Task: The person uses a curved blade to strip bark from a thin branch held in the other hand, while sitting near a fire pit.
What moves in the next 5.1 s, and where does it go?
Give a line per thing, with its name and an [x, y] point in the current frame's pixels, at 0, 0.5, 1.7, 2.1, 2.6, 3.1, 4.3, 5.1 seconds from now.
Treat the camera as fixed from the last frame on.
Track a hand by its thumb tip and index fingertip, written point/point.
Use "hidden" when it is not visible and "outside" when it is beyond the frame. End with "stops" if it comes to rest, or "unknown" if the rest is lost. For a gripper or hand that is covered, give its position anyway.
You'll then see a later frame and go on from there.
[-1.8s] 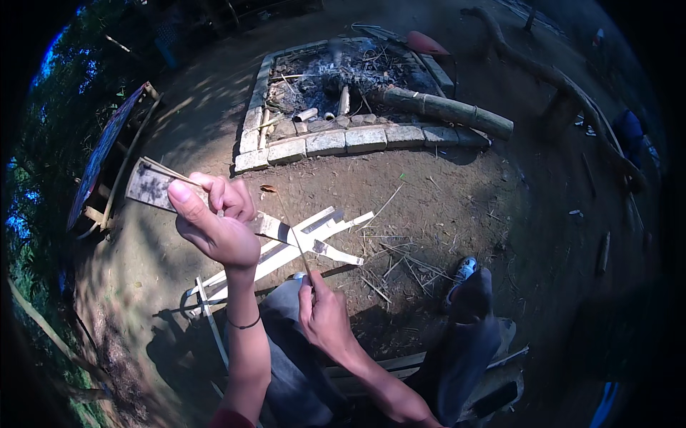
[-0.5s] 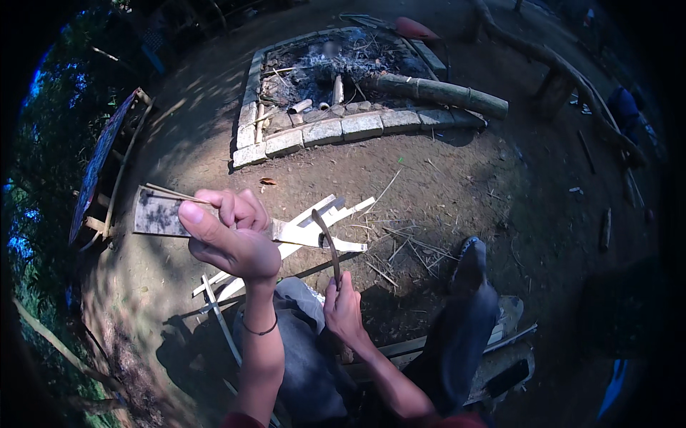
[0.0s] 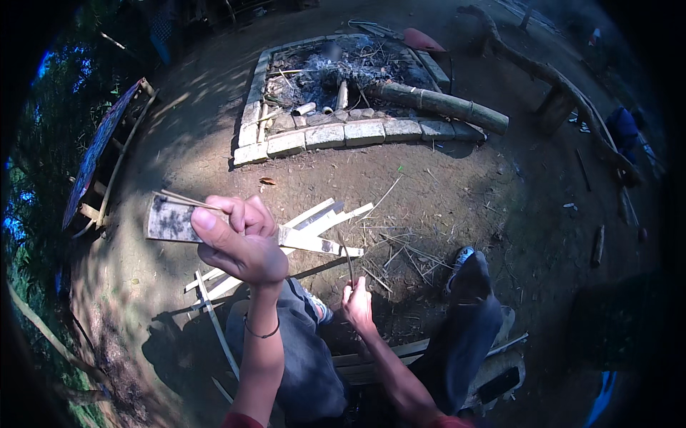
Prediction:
long flat bamboo strip: [287, 236] [297, 235] [297, 236] [297, 231] [297, 228] [282, 221] [271, 215] [295, 213]
curved sickle blade with handle: [350, 270] [327, 268] [330, 269] [336, 270] [348, 267] [363, 264] [353, 264] [355, 260]
left hand: [186, 213]/[234, 228] [190, 212]/[243, 226] [159, 226]/[217, 229] [155, 218]/[211, 225] [158, 214]/[209, 222] [165, 210]/[213, 219] [153, 201]/[200, 213] [159, 178]/[205, 195]
right hand: [347, 285]/[354, 284] [323, 292]/[333, 285] [324, 286]/[334, 279] [332, 288]/[340, 282] [350, 283]/[357, 281] [361, 279]/[370, 275] [354, 284]/[360, 278] [352, 279]/[358, 273]

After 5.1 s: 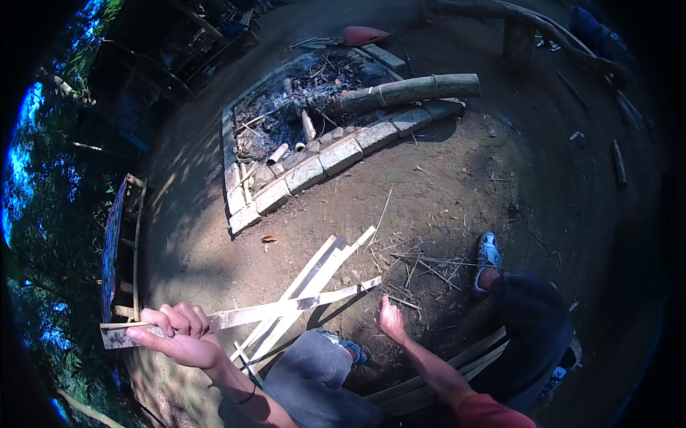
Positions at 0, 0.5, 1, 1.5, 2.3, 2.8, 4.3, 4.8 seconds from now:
curved sickle blade with handle: [372, 292] [365, 300] [357, 298] [350, 305] [361, 297] [354, 302] [388, 302] [380, 300]
left hand: [126, 333]/[165, 329] [125, 319]/[167, 318] [124, 325]/[164, 326] [122, 323]/[165, 322] [120, 323]/[160, 320] [122, 319]/[161, 318] [123, 316]/[163, 316] [115, 314]/[151, 316]
right hand: [374, 311]/[379, 303] [371, 318]/[377, 308] [363, 319]/[368, 310] [355, 322]/[358, 314] [368, 318]/[373, 306] [361, 323]/[365, 312] [391, 318]/[397, 309] [383, 314]/[391, 307]

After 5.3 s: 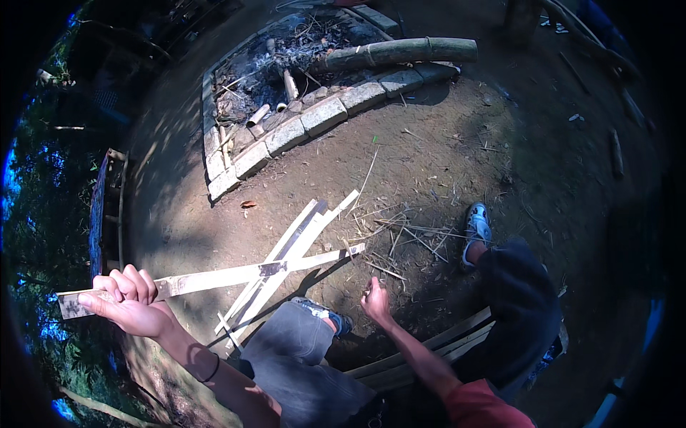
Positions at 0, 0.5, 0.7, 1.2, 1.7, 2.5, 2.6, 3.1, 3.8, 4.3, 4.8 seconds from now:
long flat bamboo strip: [214, 279] [199, 294] [207, 301] [215, 328] [248, 328] [228, 327] [227, 328] [229, 320] [204, 337] [200, 371] [200, 364]
curved sickle blade with handle: [359, 274] [270, 312] [310, 288] [324, 292] [311, 298] [331, 285] [320, 288] [321, 289] [340, 277] [311, 311] [262, 316]
left hand: [82, 300]/[116, 297] [91, 304]/[128, 300] [100, 304]/[139, 306] [99, 325]/[153, 336] [105, 314]/[167, 326] [98, 323]/[155, 335] [99, 327]/[158, 335] [98, 319]/[157, 328] [65, 330]/[94, 273] [38, 308]/[91, 340] [37, 303]/[89, 345]
right hand: [366, 295]/[370, 285] [286, 328]/[295, 326] [317, 311]/[322, 313] [324, 308]/[326, 310] [311, 321]/[318, 318] [328, 307]/[334, 302] [313, 312]/[321, 308] [322, 313]/[323, 314] [339, 302]/[338, 309] [314, 345]/[316, 344] [277, 346]/[282, 344]

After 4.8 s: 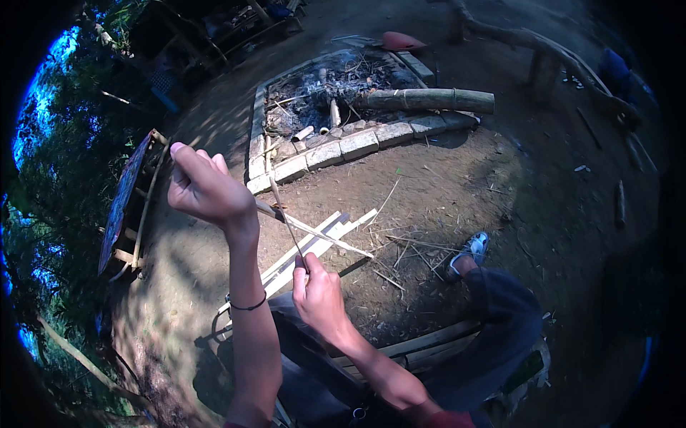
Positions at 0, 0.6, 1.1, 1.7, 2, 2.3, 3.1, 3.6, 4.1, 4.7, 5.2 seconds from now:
long flat bamboo strip: [273, 213] [277, 226] [278, 218] [271, 217] [267, 226] [270, 225] [270, 230] [270, 229] [269, 224] [273, 223] [275, 222]
curved sickle blade with handle: [296, 244] [296, 251] [306, 243] [291, 250] [313, 257] [315, 260] [330, 264] [333, 266] [298, 255] [316, 261] [330, 262]
left hand: [174, 144]/[203, 180] [169, 154]/[199, 192] [173, 143]/[203, 185] [170, 148]/[197, 185] [156, 163]/[181, 200] [161, 157]/[187, 194] [160, 167]/[181, 206] [159, 164]/[179, 198] [167, 155]/[186, 188] [167, 156]/[184, 190] [161, 159]/[178, 195]
right hand: [299, 269]/[302, 271] [298, 272]/[302, 275] [297, 268]/[296, 278] [292, 271]/[296, 271] [320, 275]/[325, 278] [314, 280]/[319, 281] [330, 279]/[339, 277] [331, 280]/[342, 276] [308, 278]/[313, 278] [323, 281]/[329, 281] [329, 278]/[337, 277]

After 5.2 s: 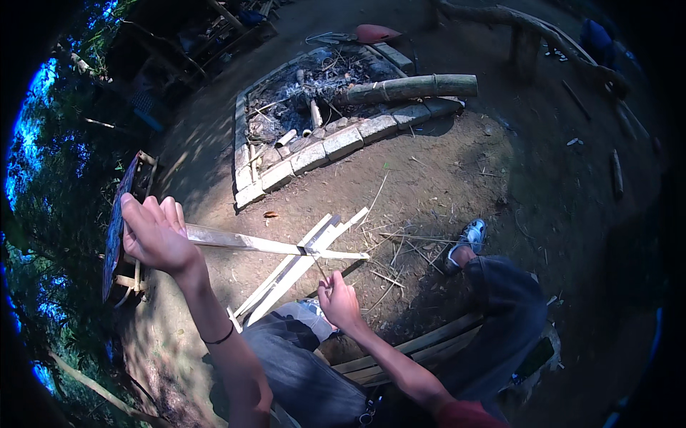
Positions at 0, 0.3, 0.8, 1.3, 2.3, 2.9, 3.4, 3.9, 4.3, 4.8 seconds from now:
long flat bamboo strip: [247, 243] [255, 248] [256, 248] [248, 251] [244, 244] [244, 256] [250, 251] [259, 244] [253, 242] [262, 247]
curved sickle blade with handle: [320, 270] [339, 275] [328, 271] [344, 274] [326, 268] [326, 273] [325, 272] [336, 266] [347, 271] [309, 275]
left hand: [125, 195]/[147, 229] [121, 212]/[146, 250] [119, 218]/[148, 257] [117, 220]/[146, 254] [117, 208]/[136, 243] [112, 225]/[136, 260] [116, 216]/[141, 247] [118, 205]/[143, 241] [122, 199]/[145, 236] [111, 219]/[143, 260]
right hand: [322, 286]/[330, 283] [335, 286]/[343, 285] [324, 287]/[331, 285] [341, 290]/[348, 288] [326, 288]/[334, 282] [326, 289]/[334, 283] [326, 288]/[335, 281] [331, 286]/[341, 276] [346, 286]/[356, 279] [319, 293]/[329, 284]

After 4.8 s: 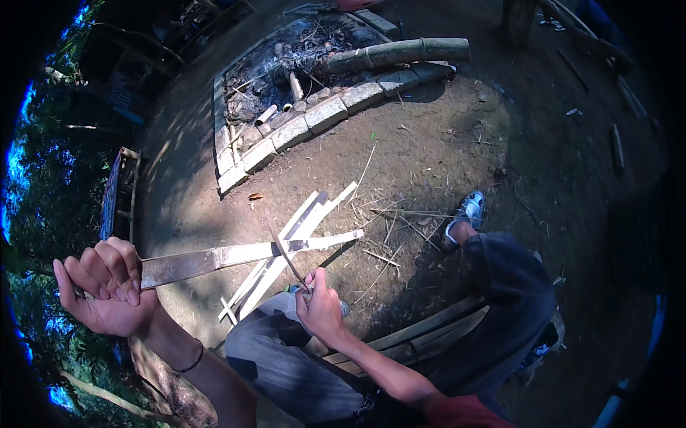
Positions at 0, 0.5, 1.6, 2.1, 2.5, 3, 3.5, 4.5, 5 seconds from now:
long flat bamboo strip: [221, 258] [217, 256] [213, 253] [212, 248] [217, 241] [217, 236] [216, 239] [218, 236] [220, 242]
curved sickle blade with handle: [293, 267] [320, 263] [334, 258] [337, 252] [348, 249] [347, 247] [348, 249] [361, 251] [365, 252]
left hand: [58, 260]/[96, 295] [57, 254]/[95, 292] [65, 241]/[94, 278] [67, 233]/[90, 260] [67, 224]/[89, 254] [65, 217]/[79, 226] [61, 220]/[64, 201] [62, 215]/[61, 195] [61, 230]/[61, 210]
right hand: [306, 287]/[315, 276] [321, 281]/[329, 273] [332, 274]/[341, 267] [338, 265]/[348, 258] [348, 262]/[356, 258] [348, 262]/[358, 255] [351, 263]/[359, 257] [360, 263]/[368, 259] [364, 267]/[371, 261]

